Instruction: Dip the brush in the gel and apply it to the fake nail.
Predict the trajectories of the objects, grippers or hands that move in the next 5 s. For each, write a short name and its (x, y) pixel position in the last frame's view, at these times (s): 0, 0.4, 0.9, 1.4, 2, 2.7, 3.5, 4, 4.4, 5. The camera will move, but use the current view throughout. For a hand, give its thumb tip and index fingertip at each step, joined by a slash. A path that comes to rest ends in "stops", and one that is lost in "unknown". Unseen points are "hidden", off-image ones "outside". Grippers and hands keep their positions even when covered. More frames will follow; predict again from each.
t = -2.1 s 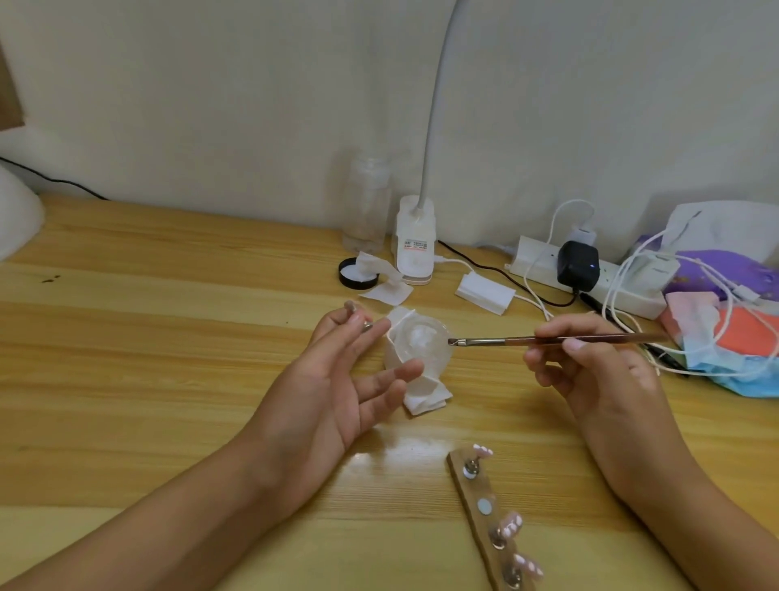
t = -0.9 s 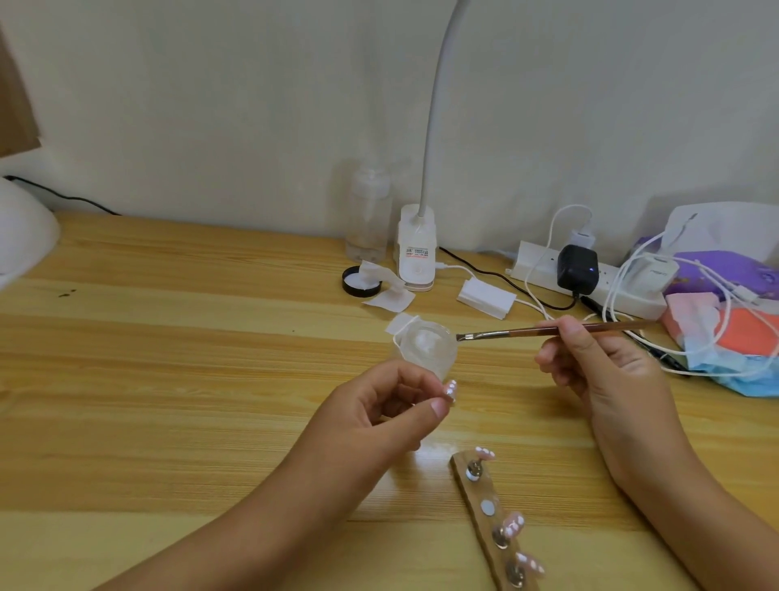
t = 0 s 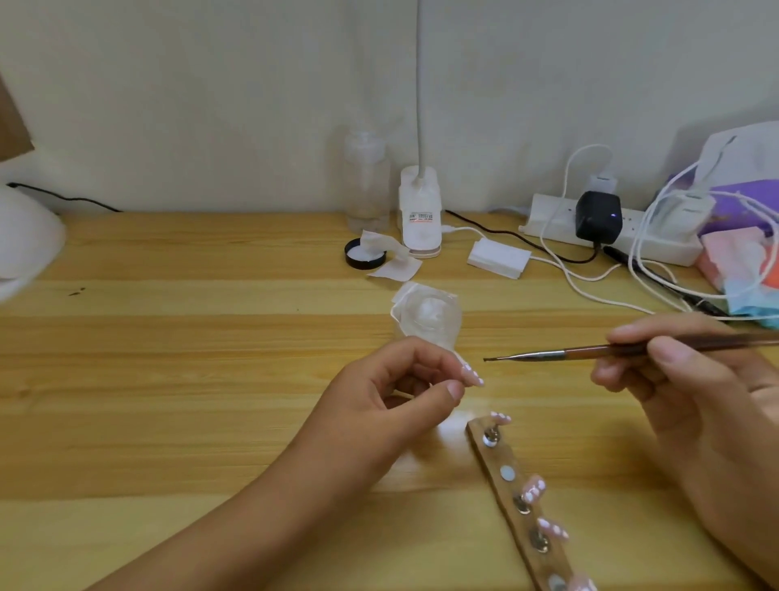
brown-handled nail brush: (639, 349) (631, 368) (632, 371) (643, 366) (639, 358) (634, 356) (620, 360) (623, 360) (627, 365) (644, 334)
pink and white fake nail on metal peg: (470, 375) (471, 383) (470, 377) (479, 384) (479, 379) (480, 392) (481, 399) (477, 386) (466, 381) (505, 424)
left hand: (461, 391)/(483, 388) (462, 394)/(472, 396) (471, 398)/(472, 390) (470, 398)/(476, 395) (482, 398)/(484, 386) (476, 406)/(476, 403) (475, 410)/(480, 403) (478, 408)/(473, 403) (475, 405)/(466, 403) (521, 438)/(506, 431)
right hand: (665, 347)/(621, 341) (641, 362)/(602, 365) (653, 373)/(616, 357) (644, 368)/(603, 359) (649, 359)/(622, 352) (643, 356)/(608, 350) (625, 356)/(596, 357) (631, 360)/(597, 352) (627, 357)/(600, 349) (639, 333)/(614, 331)

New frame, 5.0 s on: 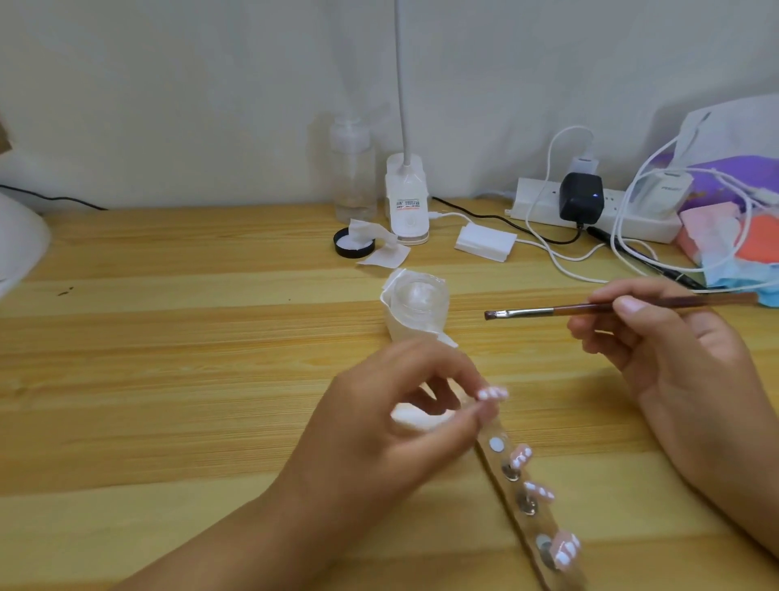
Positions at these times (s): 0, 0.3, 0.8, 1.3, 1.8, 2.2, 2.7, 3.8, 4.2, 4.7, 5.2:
brown-handled nail brush: (621, 306) (617, 307) (616, 307) (613, 310) (629, 304) (603, 282) (435, 240) (563, 274) (547, 273) (551, 276) (559, 281)
pink and white fake nail on metal peg: (491, 396) (498, 414) (503, 433) stops
pink and white fake nail on metal peg: (517, 461) (517, 461) (521, 461) (525, 462) (482, 380) (369, 307) (369, 298) (381, 300) (386, 303) (389, 304) (400, 303)
left hand: (505, 407)/(491, 402) (505, 424)/(484, 429) (512, 461)/(503, 469) (517, 443)/(503, 453) (493, 406)/(503, 391) (392, 319)/(384, 332) (386, 306)/(390, 311) (386, 312)/(393, 316) (392, 313)/(399, 318) (394, 315)/(404, 315) (404, 323)/(402, 324)
right hand: (617, 306)/(593, 304) (613, 304)/(590, 301) (612, 300)/(590, 299) (617, 308)/(586, 304) (624, 294)/(600, 290) (578, 259)/(565, 262) (409, 252)/(412, 263) (561, 265)/(544, 268) (547, 266)/(524, 266) (551, 270)/(529, 268) (554, 289)/(529, 277)

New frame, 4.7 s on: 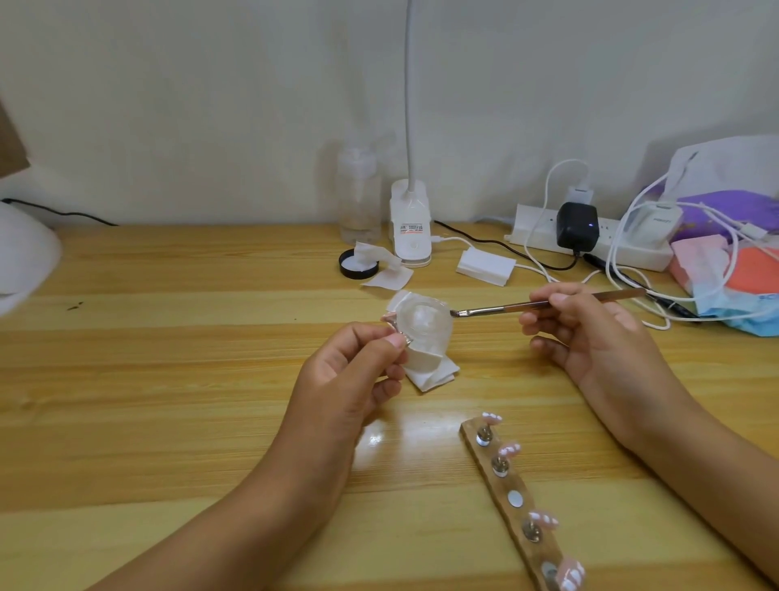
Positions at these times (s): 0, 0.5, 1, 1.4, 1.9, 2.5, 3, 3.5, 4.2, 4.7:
brown-handled nail brush: (549, 303) (557, 310) (568, 313) (618, 277) (595, 337) (589, 348) (606, 355) (590, 353) (596, 354) (620, 333)
pink and white fake nail on metal peg: (397, 329) (407, 329) (425, 341) (432, 347) (460, 376) (465, 377) (456, 370) (454, 375) (460, 380) (458, 364)
left hand: (400, 340)/(410, 341) (410, 348)/(408, 349) (435, 365)/(425, 355) (432, 364)/(439, 353) (457, 388)/(465, 379) (459, 391)/(471, 384) (456, 392)/(458, 384) (466, 397)/(457, 396) (449, 387)/(467, 384) (462, 380)/(466, 368)
right hand: (549, 297)/(528, 295) (553, 316)/(528, 305) (569, 313)/(546, 314) (626, 262)/(592, 273) (596, 335)/(580, 340) (583, 339)/(570, 352) (594, 352)/(576, 360) (579, 348)/(556, 347) (588, 353)/(568, 357) (589, 322)/(572, 325)

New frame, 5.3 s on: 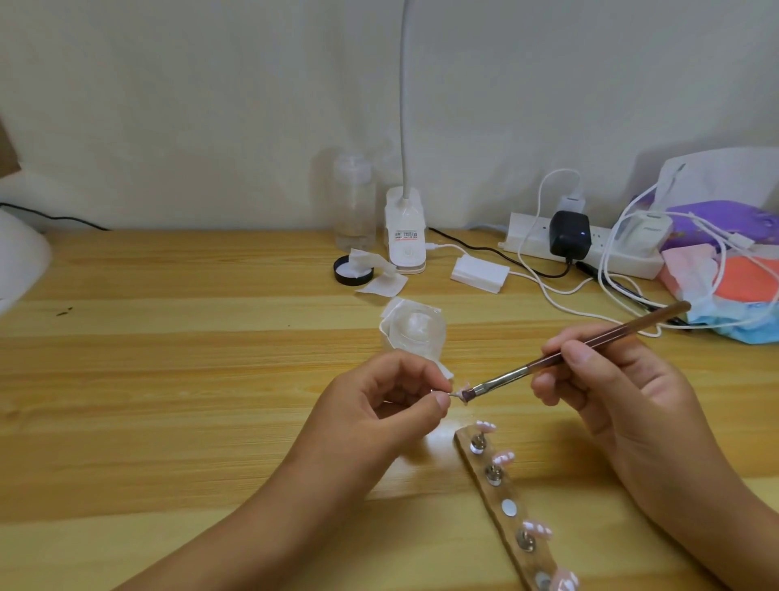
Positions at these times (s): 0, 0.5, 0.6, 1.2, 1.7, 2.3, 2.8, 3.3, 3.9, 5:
brown-handled nail brush: (576, 350) (588, 342) (588, 342) (601, 338) (581, 361) (613, 336) (610, 334) (609, 332) (607, 334) (639, 331)
pink and white fake nail on metal peg: (461, 395) (463, 383) (463, 385) (445, 369) (448, 386) (461, 382) (511, 467) (515, 491) (532, 494) (500, 495)
left hand: (449, 403)/(455, 398) (451, 393)/(455, 386) (455, 395)/(457, 388) (434, 383)/(451, 376) (434, 399)/(449, 410) (459, 390)/(466, 384) (500, 504)/(490, 473) (485, 487)/(479, 491) (517, 504)/(497, 513) (431, 434)/(442, 491)
right hand: (582, 351)/(549, 349) (592, 342)/(559, 336) (598, 347)/(558, 337) (585, 344)/(564, 329) (554, 379)/(543, 360) (596, 345)/(584, 339) (595, 341)/(582, 333) (597, 337)/(585, 329) (594, 341)/(583, 330) (589, 342)/(576, 305)

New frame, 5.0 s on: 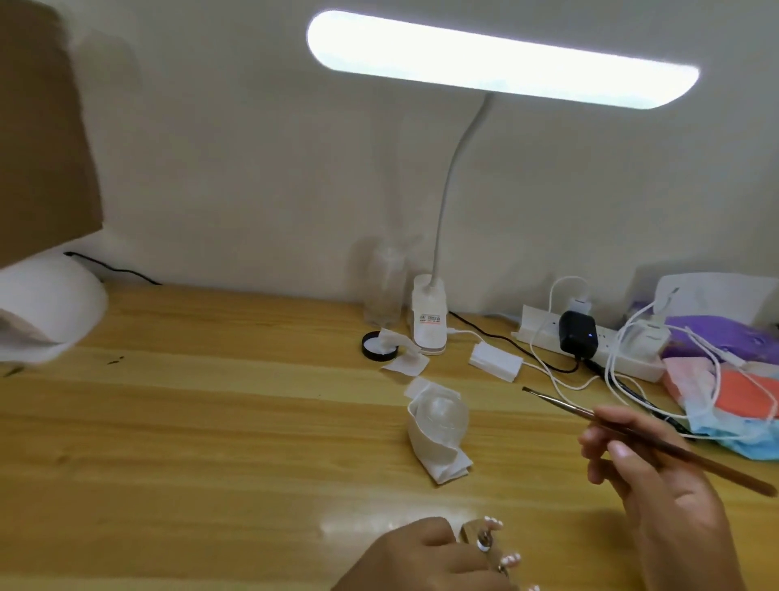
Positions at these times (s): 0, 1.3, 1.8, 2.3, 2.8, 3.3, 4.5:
brown-handled nail brush: (648, 441) (476, 377) (567, 405) (580, 409) (566, 400) (560, 419) (587, 413)
pink and white fake nail on metal peg: hidden (399, 403) (400, 408) (418, 417) (466, 451) stops
left hand: (460, 524)/(465, 586) (399, 413)/(410, 404) (397, 419)/(411, 410) (420, 428)/(434, 423) (461, 472)/(469, 453) (470, 467)/(471, 455) (461, 471)/(456, 467)
right hand: (601, 445)/(590, 411) (458, 395)/(435, 391) (551, 412)/(529, 402) (568, 413)/(554, 412) (571, 394)/(540, 395) (562, 424)/(542, 418) (575, 416)/(549, 405)

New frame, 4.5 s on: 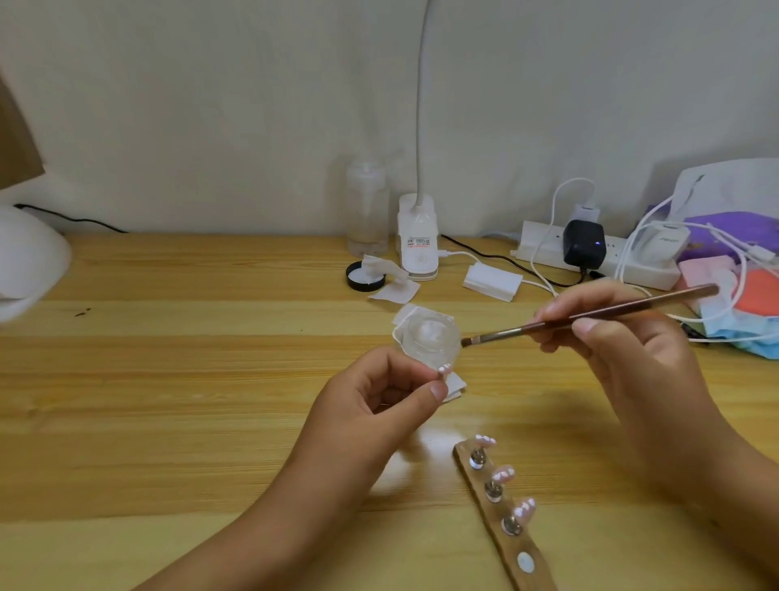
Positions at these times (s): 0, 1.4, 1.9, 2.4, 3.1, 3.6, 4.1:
brown-handled nail brush: (589, 317) (583, 331) (566, 338) (574, 330) (571, 328) (557, 333) (557, 338)
pink and white fake nail on metal peg: (444, 372) (458, 388) (455, 389) (461, 395) (447, 367) (447, 373) (452, 385)
left hand: (445, 390)/(441, 386) (458, 392)/(459, 395) (453, 396)/(457, 393) (449, 407)/(464, 408) (454, 387)/(456, 367) (449, 389)/(451, 385) (448, 397)/(455, 394)
right hand: (576, 321)/(546, 312) (565, 317)/(561, 326) (565, 316)/(557, 331) (582, 318)/(561, 326) (591, 317)/(563, 323) (567, 328)/(541, 329) (569, 327)/(544, 333)

